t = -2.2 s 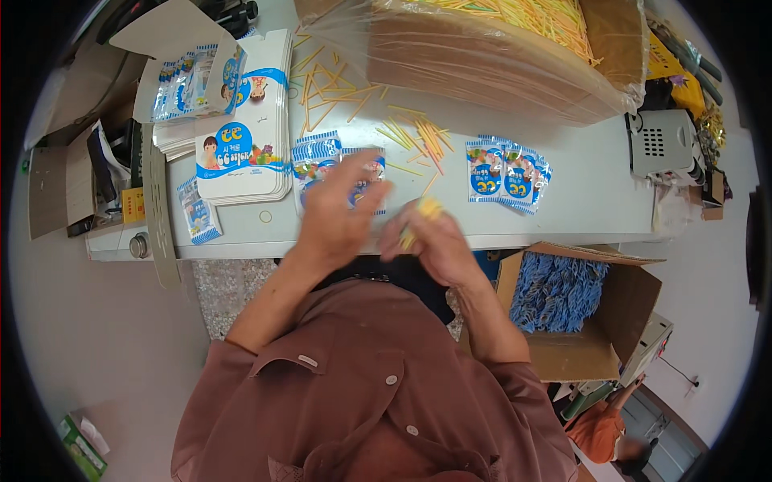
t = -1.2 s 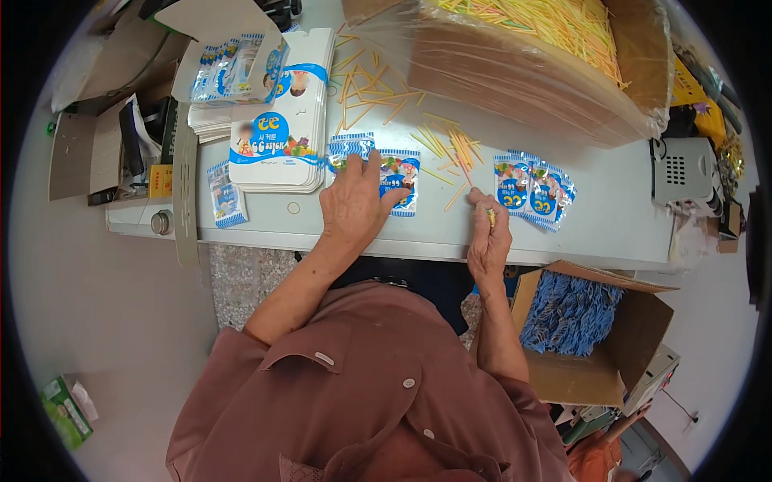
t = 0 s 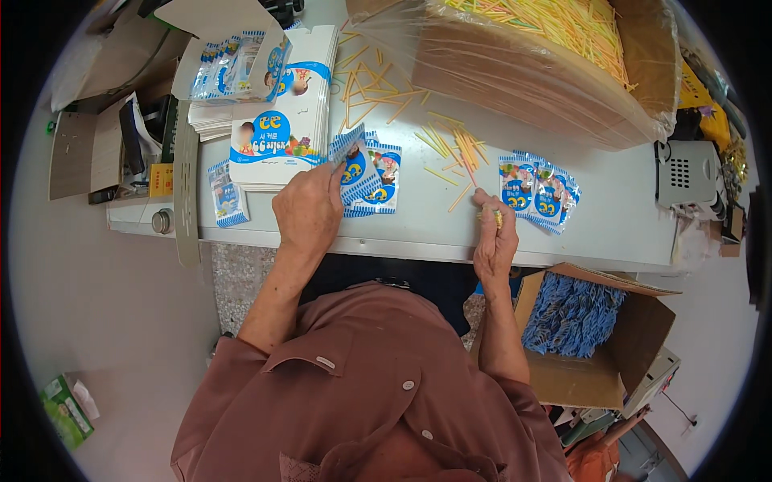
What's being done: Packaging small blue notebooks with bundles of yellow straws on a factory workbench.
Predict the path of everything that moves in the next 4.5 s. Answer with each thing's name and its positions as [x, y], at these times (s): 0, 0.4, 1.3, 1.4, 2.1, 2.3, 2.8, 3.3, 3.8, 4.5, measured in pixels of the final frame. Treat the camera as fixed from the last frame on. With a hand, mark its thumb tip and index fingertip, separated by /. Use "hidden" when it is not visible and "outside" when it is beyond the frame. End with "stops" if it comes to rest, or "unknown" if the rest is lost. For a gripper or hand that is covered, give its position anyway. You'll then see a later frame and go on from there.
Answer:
bundle of yellow and green straws: [498, 219] [496, 218] [482, 176] [467, 185] [479, 180] [479, 180] [481, 181] [482, 183] [470, 191] [432, 192]
small blue and white printed packet: [347, 151] [328, 154] [425, 200] [416, 192] [427, 218] [426, 221] [426, 231] [423, 230] [427, 233] [418, 211]
small blue and white printed packet: [358, 175] [354, 155] stops
left hand: [338, 173]/[329, 174] [321, 173]/[316, 169] [414, 201]/[413, 204] [413, 192]/[417, 191] [421, 216]/[427, 222] [421, 214]/[426, 219] [427, 220]/[434, 229] [416, 217]/[418, 224] [422, 223]/[426, 225] [410, 210]/[414, 193]
right hand: [488, 210]/[483, 202] [500, 209]/[492, 202] [521, 160]/[501, 154] [505, 167]/[484, 162] [518, 163]/[493, 157] [517, 165]/[491, 157] [520, 164]/[496, 157] [521, 166]/[499, 159] [508, 169]/[482, 165] [443, 210]/[429, 186]

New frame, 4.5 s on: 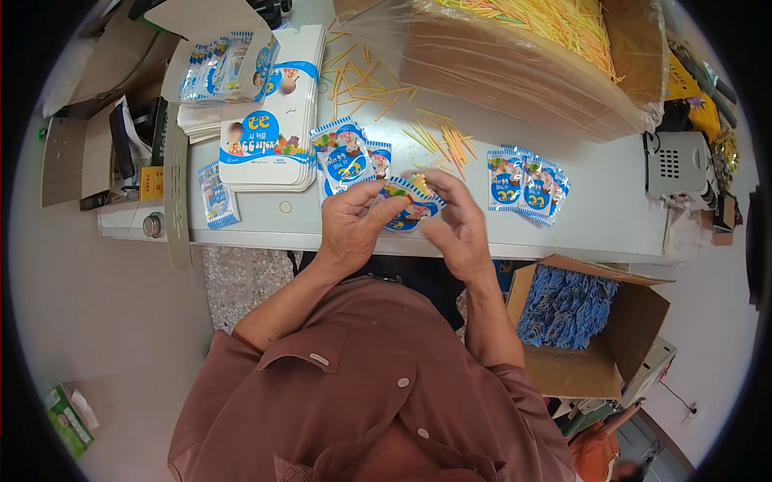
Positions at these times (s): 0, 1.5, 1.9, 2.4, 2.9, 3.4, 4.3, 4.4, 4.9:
small blue and white printed packet: [408, 206] [522, 175] stops
small blue and white printed packet: [343, 152] [348, 150] [334, 163] [355, 138] outside [572, 68] [382, 115] [382, 121] [391, 127]
bundle of yellow and orange straws: hidden hidden hidden [587, 43] [631, 28] [499, 164] [490, 199] [487, 197] [479, 197]
left hand: [400, 204]/[403, 188] [338, 178]/[327, 194] [331, 171]/[328, 164] [341, 163]/[338, 155] [354, 8]/[372, 17] [547, 89]/[542, 96] [373, 137]/[379, 130] [374, 138]/[379, 130] [383, 128]/[389, 125]
right hand: [432, 203]/[418, 181] [636, 108]/[639, 104] [589, 54]/[586, 41] [592, 44]/[589, 33] [629, 20]/[614, 32] [496, 120]/[469, 122] [481, 187]/[478, 181] [476, 189]/[473, 182] [468, 192]/[467, 182]

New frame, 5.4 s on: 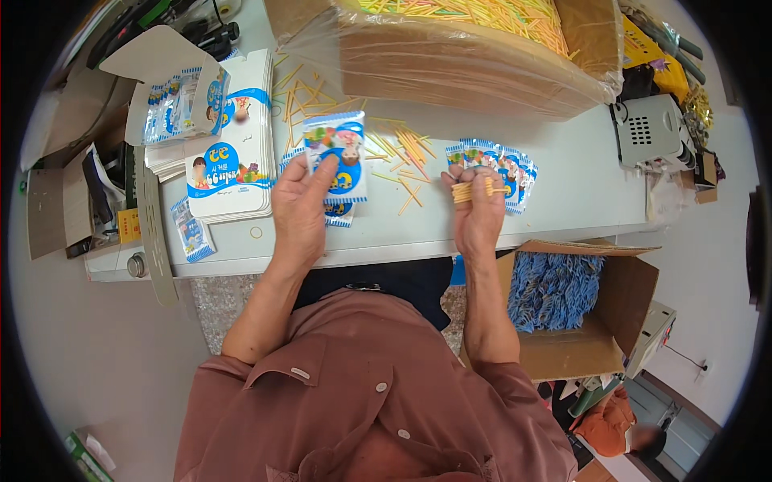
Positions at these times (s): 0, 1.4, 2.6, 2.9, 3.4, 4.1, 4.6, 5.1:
small blue and white printed packet: [335, 158] [331, 173] [366, 198] [370, 203] [361, 212] [384, 229] [378, 228] [378, 223]
bundle of yellow and orange straws: [473, 190] [447, 197] [440, 182] [439, 182] [437, 182] [412, 187] [404, 193] [402, 195]
left hand: [333, 162]/[337, 150] [325, 176]/[328, 166] [357, 200]/[364, 199] [361, 204]/[367, 204] [357, 202]/[362, 208] [379, 222]/[384, 228] stops
right hand: [470, 178]/[468, 171] [437, 191]/[433, 182] [464, 159]/[448, 156] [464, 158]/[448, 155] [461, 159]/[445, 158] [439, 160]/[418, 161] [424, 171]/[405, 173] [416, 174]/[398, 182]

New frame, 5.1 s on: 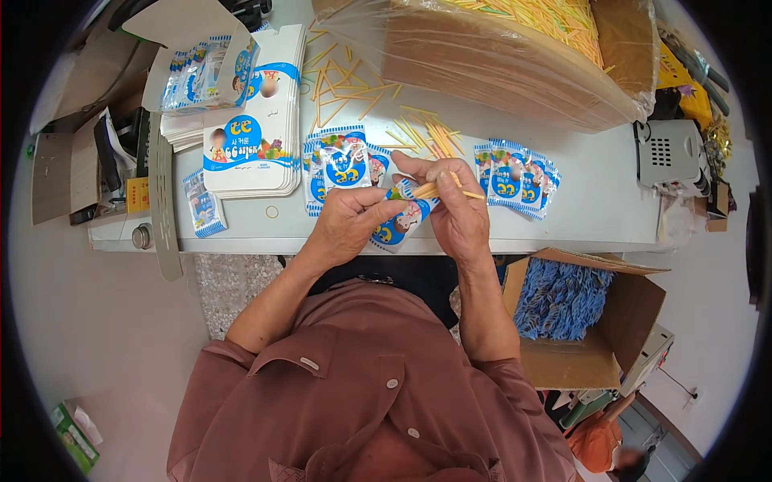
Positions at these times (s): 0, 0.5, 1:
bundle of yellow and orange straws: [432, 188] [416, 186] [418, 188]
left hand: [402, 207]/[404, 215] [403, 204]/[407, 199] [405, 209]/[409, 208]
right hand: [449, 169]/[429, 174] [432, 168]/[397, 158] [462, 159]/[410, 142]

